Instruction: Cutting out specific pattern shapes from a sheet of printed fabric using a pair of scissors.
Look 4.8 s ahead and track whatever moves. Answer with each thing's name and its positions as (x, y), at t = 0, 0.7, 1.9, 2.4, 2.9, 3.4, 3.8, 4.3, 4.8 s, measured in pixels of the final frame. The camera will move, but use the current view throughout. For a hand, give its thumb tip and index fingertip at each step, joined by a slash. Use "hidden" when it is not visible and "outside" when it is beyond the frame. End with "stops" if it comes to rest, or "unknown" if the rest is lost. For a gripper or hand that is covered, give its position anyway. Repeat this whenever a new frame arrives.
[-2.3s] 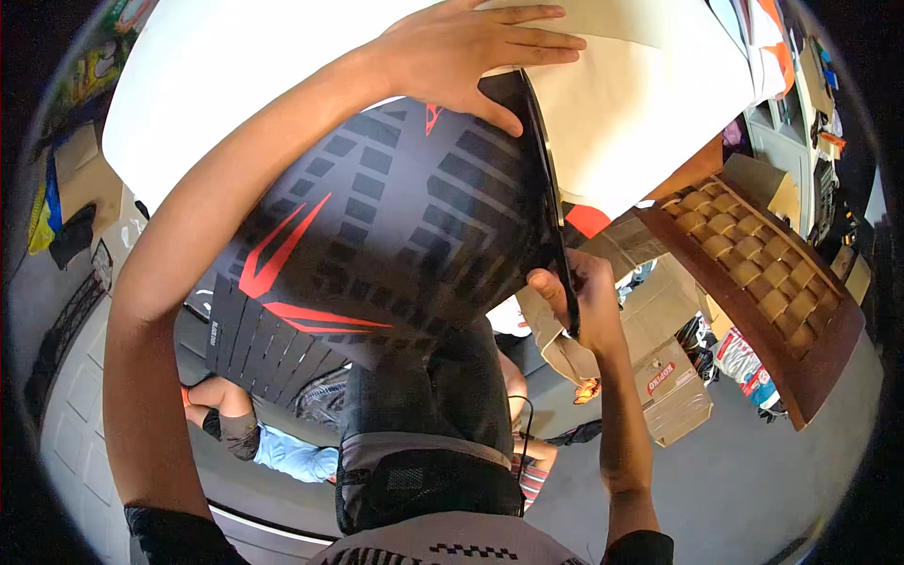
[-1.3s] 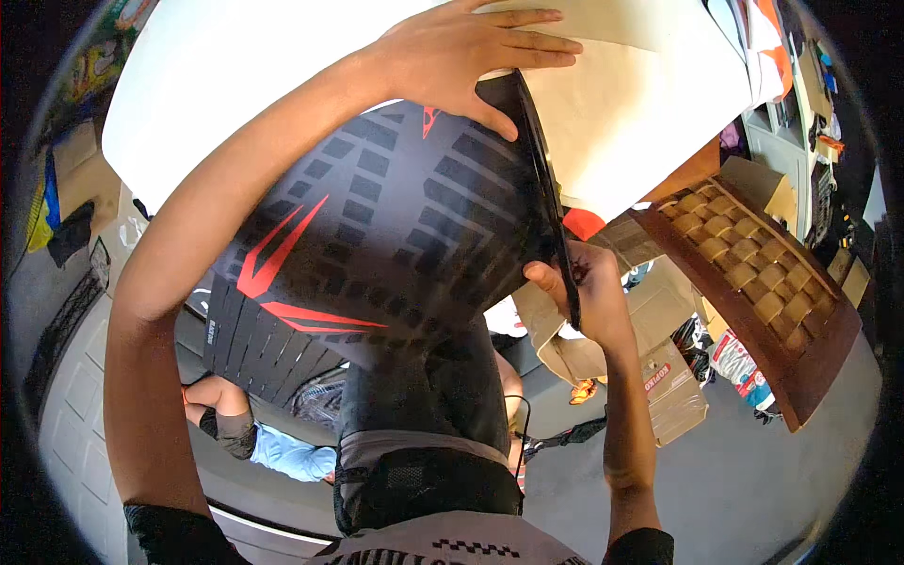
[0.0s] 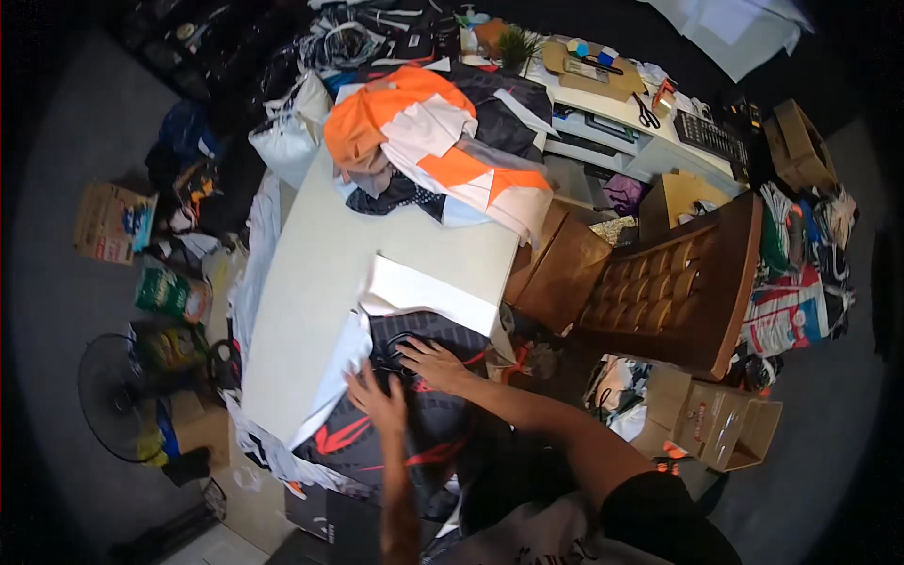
black remote control: hidden hidden (600, 80) (618, 91) (536, 235) (590, 336) (579, 336) (593, 328) (610, 346)
left hand: (393, 379)/(364, 362) (474, 261)/(471, 240) (391, 371)/(373, 361) (408, 385)/(387, 368) (482, 267)/(479, 247) (491, 347)/(486, 326) (405, 369)/(380, 357) (382, 346)/(356, 336) (382, 357)/(361, 341)
right hand: (420, 375)/(403, 359) (506, 213)/(502, 209) (610, 85)/(610, 80) (613, 99)/(618, 99) (543, 220)/(533, 226) (604, 307)/(570, 323) (594, 305)/(563, 325) (613, 297)/(582, 313) (631, 321)/(607, 319)

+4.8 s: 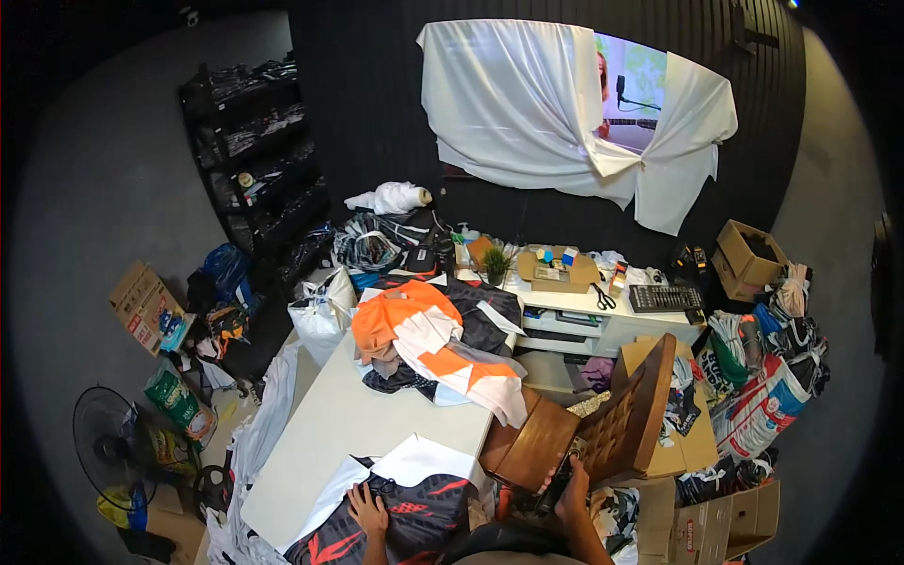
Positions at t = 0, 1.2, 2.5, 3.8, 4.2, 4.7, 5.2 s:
black remote control: (561, 477) (538, 468) hidden (511, 453) (528, 439) (561, 329) (548, 316)
right hand: (575, 456)/(557, 459) (548, 448)/(536, 448) unknown

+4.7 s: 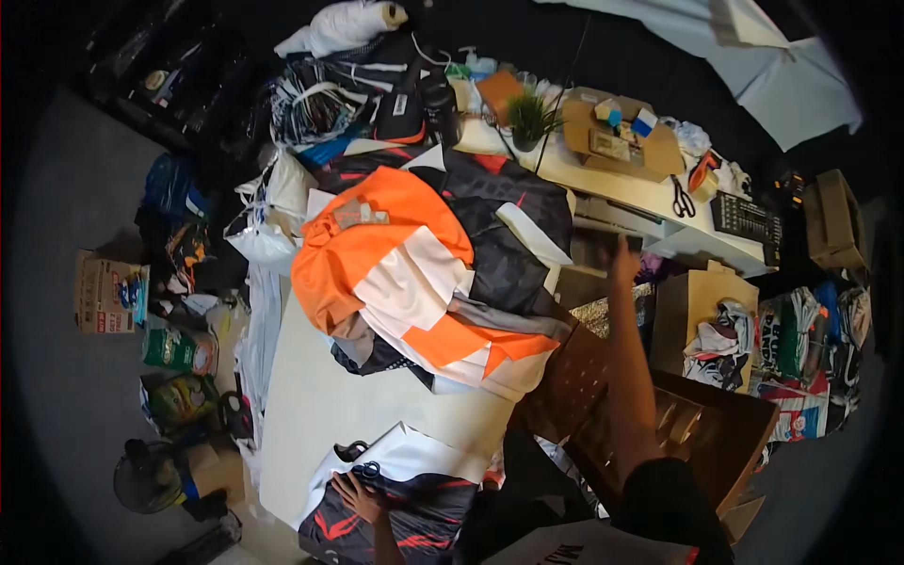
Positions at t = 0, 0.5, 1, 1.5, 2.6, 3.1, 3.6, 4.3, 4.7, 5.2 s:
large black tailor's scissors: (360, 473) (360, 473) (360, 473) (360, 473) (360, 473) (360, 473) (360, 473) (360, 473) (381, 470) (437, 519)
black and red printed fabric: (393, 514) (393, 514) (393, 514) (393, 514) (393, 514) (377, 532) (376, 541) (374, 530) (373, 528) (353, 523)
black remote control: (621, 247) (592, 193) (594, 191) hidden hidden hidden hidden hidden hidden hidden
left hand: (365, 487)/(347, 471) (367, 501)/(348, 483) (376, 487)/(349, 469) (386, 529)/(358, 519) unknown
right hand: (621, 238)/(614, 250) (592, 204)/(605, 201) (599, 203)/(597, 205) (407, 457)/(396, 452) (378, 439)/(360, 436) (376, 437)/(362, 425) (396, 425)/(395, 415) (363, 428)/(351, 425) (425, 460)/(407, 449) (487, 518)/(482, 513)

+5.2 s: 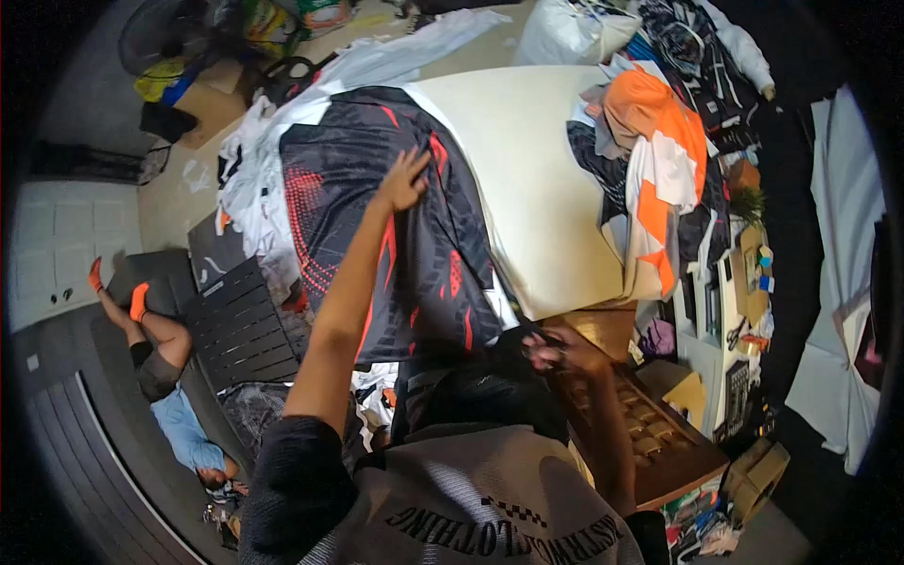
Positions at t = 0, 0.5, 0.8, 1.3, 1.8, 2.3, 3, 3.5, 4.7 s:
large black tailor's scissors: (517, 311) (585, 231) (584, 230) (588, 230) stops
black and red printed fabric: (395, 233) (377, 234) (379, 235) (362, 221) (360, 179) (356, 181) (356, 189) (359, 201) (362, 208)
left hand: (428, 180)/(433, 153) (383, 335)/(348, 330) (342, 317)/(324, 317) (293, 245)/(299, 254) (248, 200)/(253, 216) (257, 239)/(263, 253) (379, 276)/(369, 254) (379, 293)/(375, 287) (377, 300)/(379, 282)
right hand: (548, 353)/(539, 345) (582, 271)/(585, 261) (579, 255)/(589, 244) (439, 237)/(456, 233) (540, 176)/(536, 175) (459, 159)/(462, 164) (454, 207)/(460, 210) (456, 221)/(460, 223) (582, 259)/(593, 251)

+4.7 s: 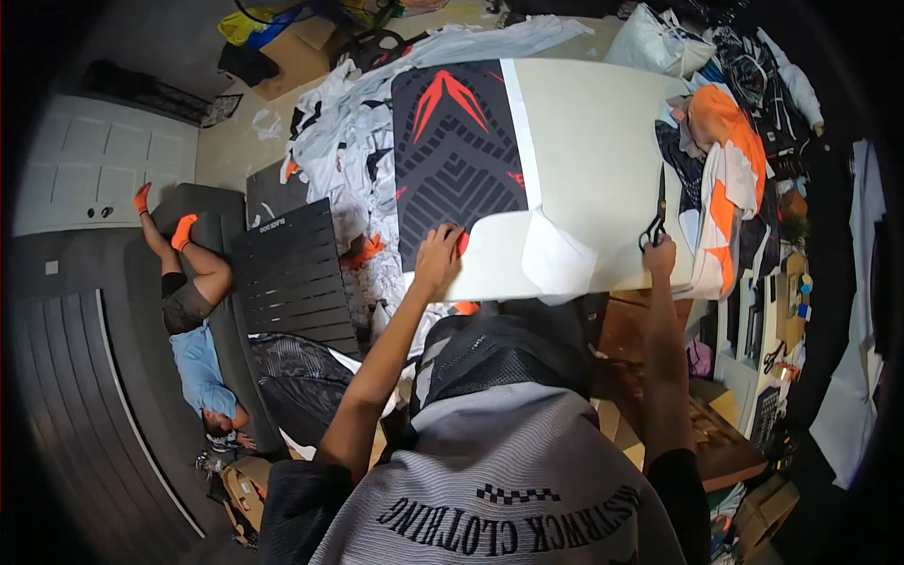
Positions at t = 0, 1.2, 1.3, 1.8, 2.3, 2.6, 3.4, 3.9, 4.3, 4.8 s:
large black tailor's scissors: (660, 213) (536, 266) (529, 265) (531, 247) stops
black and red printed fabric: (458, 158) (452, 149) (452, 147) (451, 141) (450, 145) stops
left hand: (457, 250)/(462, 232) (489, 205)/(489, 203) (502, 203)/(503, 201) (515, 208)/(531, 199) (515, 211)/(535, 192) stops
right hand: (647, 246)/(657, 241) (535, 304)/(532, 321) (531, 305)/(531, 323) (522, 291)/(526, 305) (523, 279)/(535, 297) stops

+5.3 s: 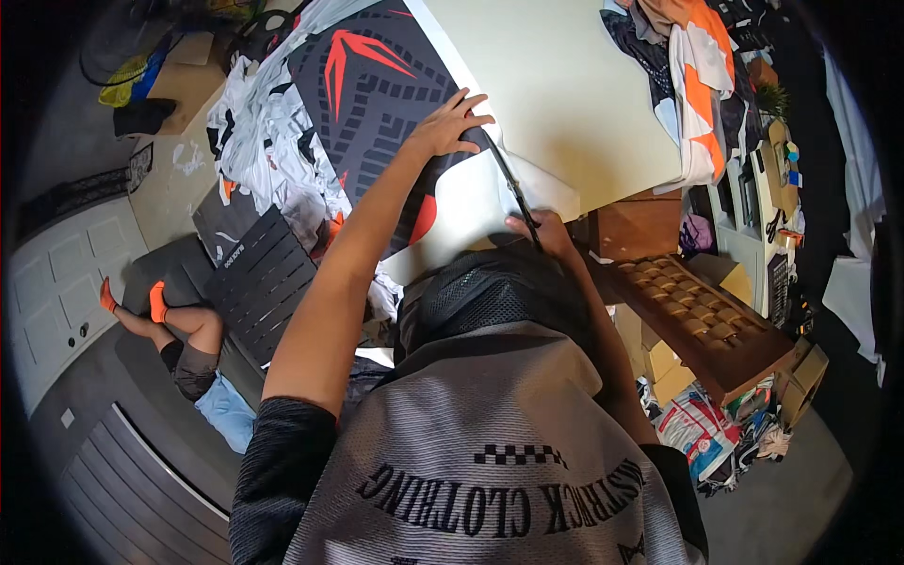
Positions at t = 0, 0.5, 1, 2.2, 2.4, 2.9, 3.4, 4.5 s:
large black tailor's scissors: (516, 189) (514, 188) (513, 190) (508, 176) (508, 175) (508, 175) (508, 175) (501, 164)
right hand: (511, 222)/(529, 234) (509, 221)/(526, 240) (514, 221)/(530, 243) (504, 205)/(523, 224) (504, 204)/(523, 225) (503, 204)/(519, 223) (502, 207)/(524, 222) (500, 191)/(518, 217)

